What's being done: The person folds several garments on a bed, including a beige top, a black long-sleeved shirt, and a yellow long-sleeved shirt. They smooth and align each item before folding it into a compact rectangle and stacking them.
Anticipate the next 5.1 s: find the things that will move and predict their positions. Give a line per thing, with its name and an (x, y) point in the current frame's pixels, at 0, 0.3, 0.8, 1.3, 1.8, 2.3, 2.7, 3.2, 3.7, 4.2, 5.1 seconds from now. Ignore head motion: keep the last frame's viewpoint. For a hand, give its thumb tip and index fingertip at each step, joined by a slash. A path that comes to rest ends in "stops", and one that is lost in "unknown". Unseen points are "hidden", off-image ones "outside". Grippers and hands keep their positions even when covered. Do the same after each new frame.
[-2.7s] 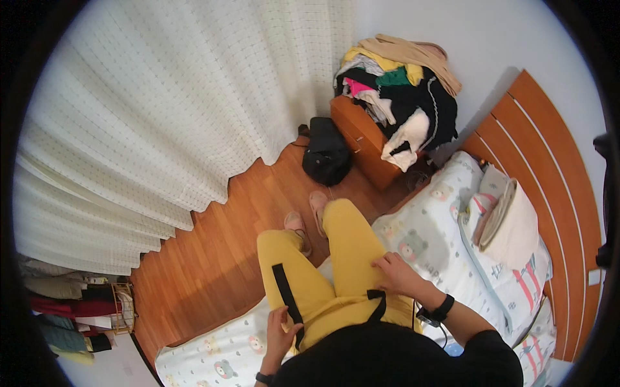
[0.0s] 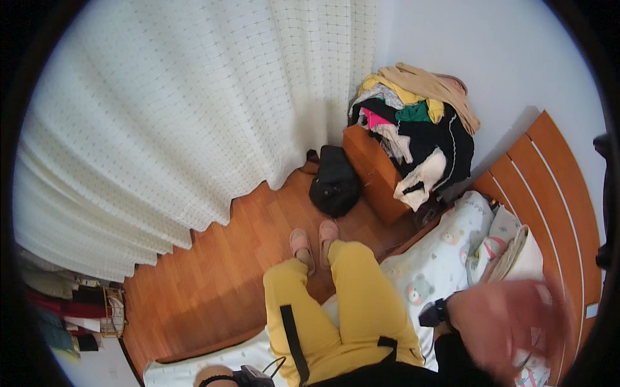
pile of mixed clothes: (412, 124) (412, 124) (412, 124) (412, 124) (412, 124) (412, 137) (407, 136) (403, 140) (397, 147) (382, 166) (346, 230)
beige leggings: (432, 88) (432, 88) (432, 88) (432, 88) (432, 88) (432, 88) (429, 95) (433, 106) (430, 114) (411, 130) (400, 181)
black perforated long-sleeved shirt: (444, 140) (444, 140) (444, 140) (444, 140) (444, 140) (444, 140) (437, 146) (427, 153) (428, 165) (422, 193) (391, 283)
right hand: (521, 354)/(550, 304) (341, 188)/(340, 184) (347, 192)/(344, 192) (423, 165)/(425, 157) (457, 148)/(463, 153) (464, 155)/(466, 155) (460, 152)/(460, 146) (453, 165)/(457, 162) (451, 166)/(456, 165) (441, 176)/(447, 178) (439, 237)/(444, 229)

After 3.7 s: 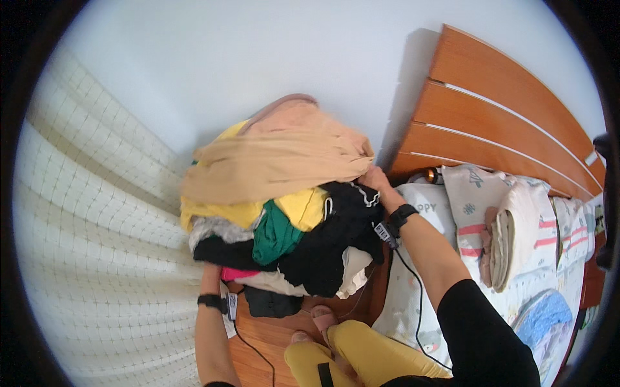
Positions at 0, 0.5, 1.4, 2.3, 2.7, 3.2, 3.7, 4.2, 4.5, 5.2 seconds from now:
pile of mixed clothes: (283, 213) (287, 245) (321, 332) (471, 270) (487, 308) stops
beige leggings: (281, 160) (280, 203) (325, 290) (523, 236) (543, 323) stops
black perforated long-sleeved shirt: (334, 232) (355, 263) (404, 362) (531, 314) (537, 361) stops
flat black and houndstooth storage box: hidden hidden hidden (328, 302) (328, 302) (328, 302) (335, 314) (297, 329) (290, 239) (293, 233)
left hand: (210, 233)/(216, 228) (219, 279)/(224, 272) (241, 345)/(236, 337) outside/(412, 383) outside outside (339, 327)/(339, 322) (315, 356)/(286, 331) (325, 271)/(320, 253) outside
right hand: (352, 178)/(355, 169) (353, 201)/(359, 191) (414, 303)/(413, 290) (541, 292)/(541, 282) (539, 353)/(547, 350) (324, 300)/(304, 278) (336, 313)/(338, 306) (327, 332)/(321, 318) (341, 225)/(347, 203) (289, 371)/(286, 365)

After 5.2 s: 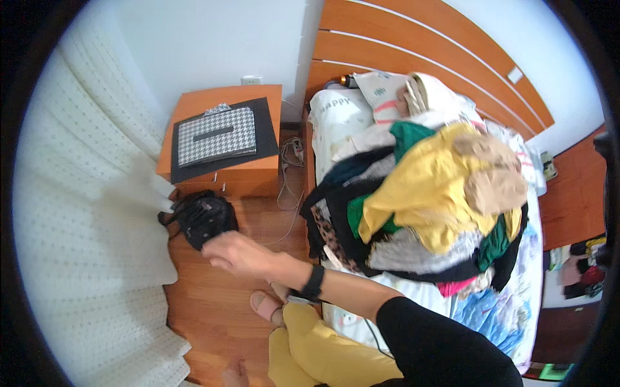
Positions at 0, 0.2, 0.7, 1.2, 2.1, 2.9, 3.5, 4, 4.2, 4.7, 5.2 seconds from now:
beige leggings: (492, 177) (492, 177) (492, 177) (492, 177) (492, 177) (509, 257) (409, 383) outside (447, 382) outside outside
blue and lilac patchwork quilt: (494, 314) (494, 314) (513, 308) (515, 300) (539, 304) (532, 314) stops
left hand: (243, 367)/(240, 358) (278, 383)/(267, 371) (282, 369)/(277, 361) (280, 362)/(277, 359) (291, 368)/(284, 358) (305, 369)/(301, 360) outside outside/(363, 381) (403, 383)/(403, 376) outside outside
right hand: (215, 266)/(210, 255) (319, 333)/(312, 330) (441, 342)/(450, 319) (450, 312)/(451, 301) (521, 291)/(527, 280) outside (421, 364)/(429, 353) outside outside/(476, 386) outside (500, 345)/(510, 345)

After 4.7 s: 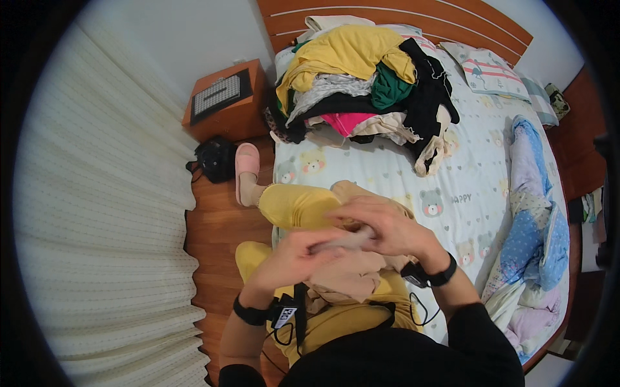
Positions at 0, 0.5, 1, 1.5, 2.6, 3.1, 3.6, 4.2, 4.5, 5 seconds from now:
beige leggings: (349, 266) (299, 182) (311, 214) (288, 216) (262, 210) (269, 206) (254, 214) (273, 219) (277, 227) (296, 198)
left hand: (338, 251)/(339, 237) (227, 180)/(226, 170) (240, 213)/(237, 185) (213, 198)/(229, 191) (183, 205)/(213, 179) (233, 203)/(254, 185) (167, 226)/(174, 202) (220, 213)/(234, 206) (181, 235)/(188, 225) (167, 180)/(178, 165)
right hand: (359, 236)/(338, 213) (370, 135)/(367, 120) (404, 142)/(376, 150) (334, 194)/(340, 196) (328, 217)/(324, 211) (323, 227)/(317, 202) (436, 164)/(430, 140) (385, 260)/(380, 247) (436, 243)/(432, 232) (476, 205)/(474, 196)

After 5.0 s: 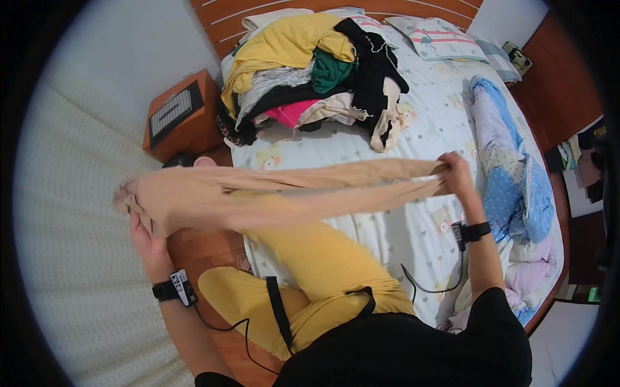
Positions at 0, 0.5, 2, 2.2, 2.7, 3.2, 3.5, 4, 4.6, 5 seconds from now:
beige leggings: (252, 198) (306, 194) (332, 196) (336, 193) (364, 201) (347, 196) (326, 206) (306, 210) (297, 219) (426, 147)
left hand: (132, 207)/(140, 190) (231, 205)/(237, 198) (214, 232)/(215, 225) (239, 229)/(231, 217) (302, 230)/(298, 211) (265, 220)/(264, 214) (252, 227)/(252, 227) (274, 222)/(272, 214) (279, 229)/(280, 224) (262, 240)/(265, 238)
right hand: (443, 171)/(439, 162) (390, 238)/(392, 203) (452, 163)/(457, 157) (441, 164)/(458, 158) (507, 157)/(506, 159) (306, 207)/(306, 185) (395, 182)/(403, 171) (327, 192)/(333, 171) (314, 208)/(312, 206) (448, 157)/(437, 153)

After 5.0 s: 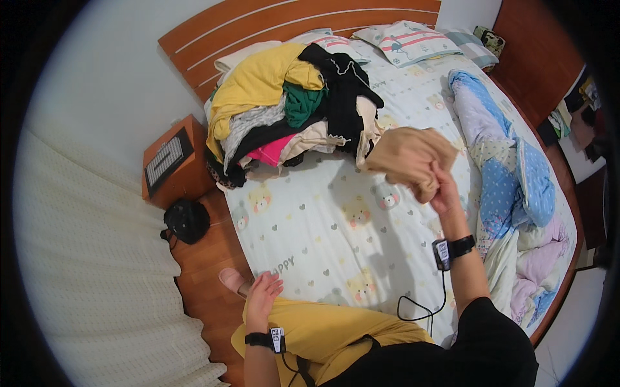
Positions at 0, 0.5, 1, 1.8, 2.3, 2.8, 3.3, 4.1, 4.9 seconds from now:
beige leggings: (412, 158) (431, 163) stops
black perforated long-sleeved shirt: (345, 89) (342, 86) (337, 123) (364, 257) (303, 307) (314, 277) (283, 295) (243, 310) (329, 250)
left hand: (267, 275)/(270, 273) (268, 279)/(271, 277) (281, 266)/(288, 262) (286, 335)/(284, 329) (287, 346)/(284, 335) (289, 308)/(264, 291) (201, 299)/(193, 292) (128, 315)/(117, 304) (198, 195)/(176, 173)
right hand: (435, 164)/(423, 162) (356, 98)/(353, 85) (323, 208)/(324, 216) (377, 172)/(353, 169) (329, 262)/(329, 249) (394, 172)/(385, 152) (364, 236)/(351, 222) (351, 139)/(327, 121) (367, 114)/(370, 108)

